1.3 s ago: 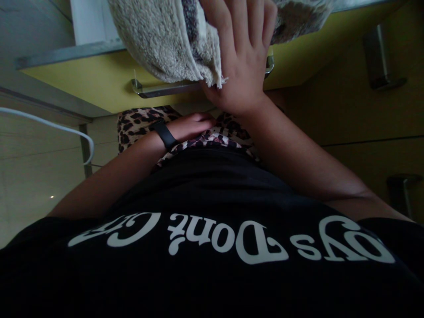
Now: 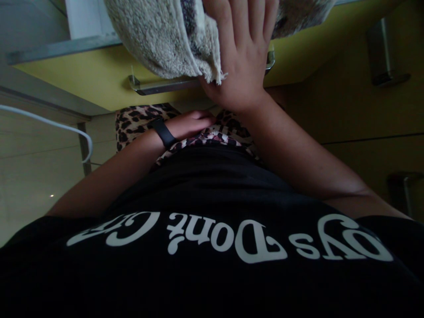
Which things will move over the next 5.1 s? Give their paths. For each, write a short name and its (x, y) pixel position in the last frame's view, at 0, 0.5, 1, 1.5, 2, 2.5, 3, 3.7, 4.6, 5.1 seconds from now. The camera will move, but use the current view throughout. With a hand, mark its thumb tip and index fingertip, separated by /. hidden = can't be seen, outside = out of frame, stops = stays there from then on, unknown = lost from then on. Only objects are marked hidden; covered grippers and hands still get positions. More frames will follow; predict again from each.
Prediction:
right hand: (215, 54)/outside (207, 52)/outside (211, 55)/outside (204, 55)/outside (203, 55)/outside (206, 50)/outside (206, 53)/outside (210, 56)/outside (202, 50)/outside (198, 57)/outside

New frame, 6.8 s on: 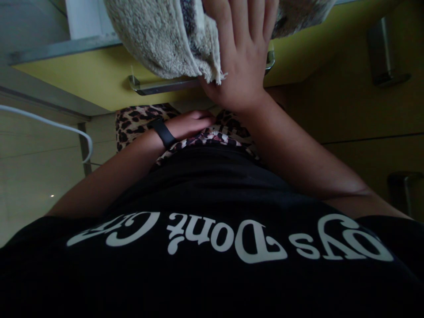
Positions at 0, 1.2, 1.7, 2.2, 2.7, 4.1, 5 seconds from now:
right hand: (210, 55)/outside (209, 53)/outside (223, 54)/outside (197, 58)/outside (215, 55)/outside stops

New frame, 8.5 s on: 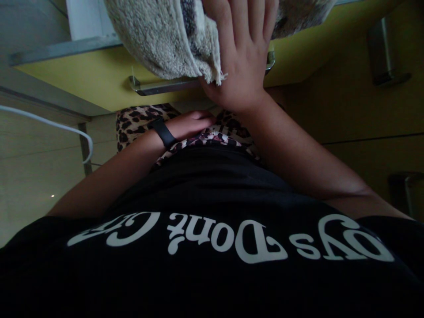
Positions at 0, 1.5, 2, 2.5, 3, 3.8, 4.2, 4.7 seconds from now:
right hand: (215, 57)/outside (207, 51)/outside (204, 52)/outside (210, 53)/outside (213, 54)/outside (212, 52)/outside (223, 53)/outside (203, 48)/outside

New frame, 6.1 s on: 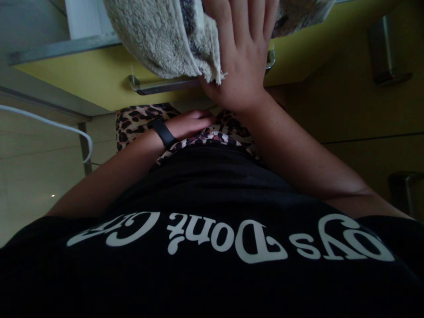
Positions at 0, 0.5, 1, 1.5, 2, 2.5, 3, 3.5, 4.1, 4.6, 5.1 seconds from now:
right hand: (205, 50)/outside (209, 52)/outside (206, 51)/outside (205, 56)/outside (213, 50)/outside (207, 43)/outside (210, 49)/outside (203, 49)/outside (204, 50)/outside (197, 53)/outside (211, 52)/outside

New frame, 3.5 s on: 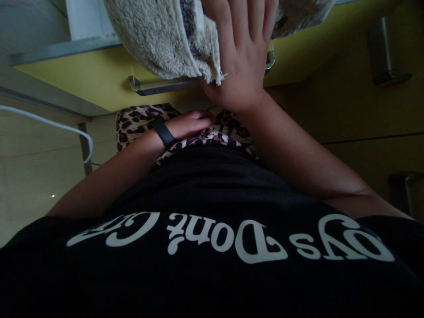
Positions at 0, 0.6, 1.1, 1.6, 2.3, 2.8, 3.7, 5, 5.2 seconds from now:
right hand: (203, 50)/outside (204, 51)/outside (197, 54)/outside (211, 53)/outside (208, 50)/outside (213, 53)/outside (206, 55)/outside (213, 55)/outside (208, 56)/outside

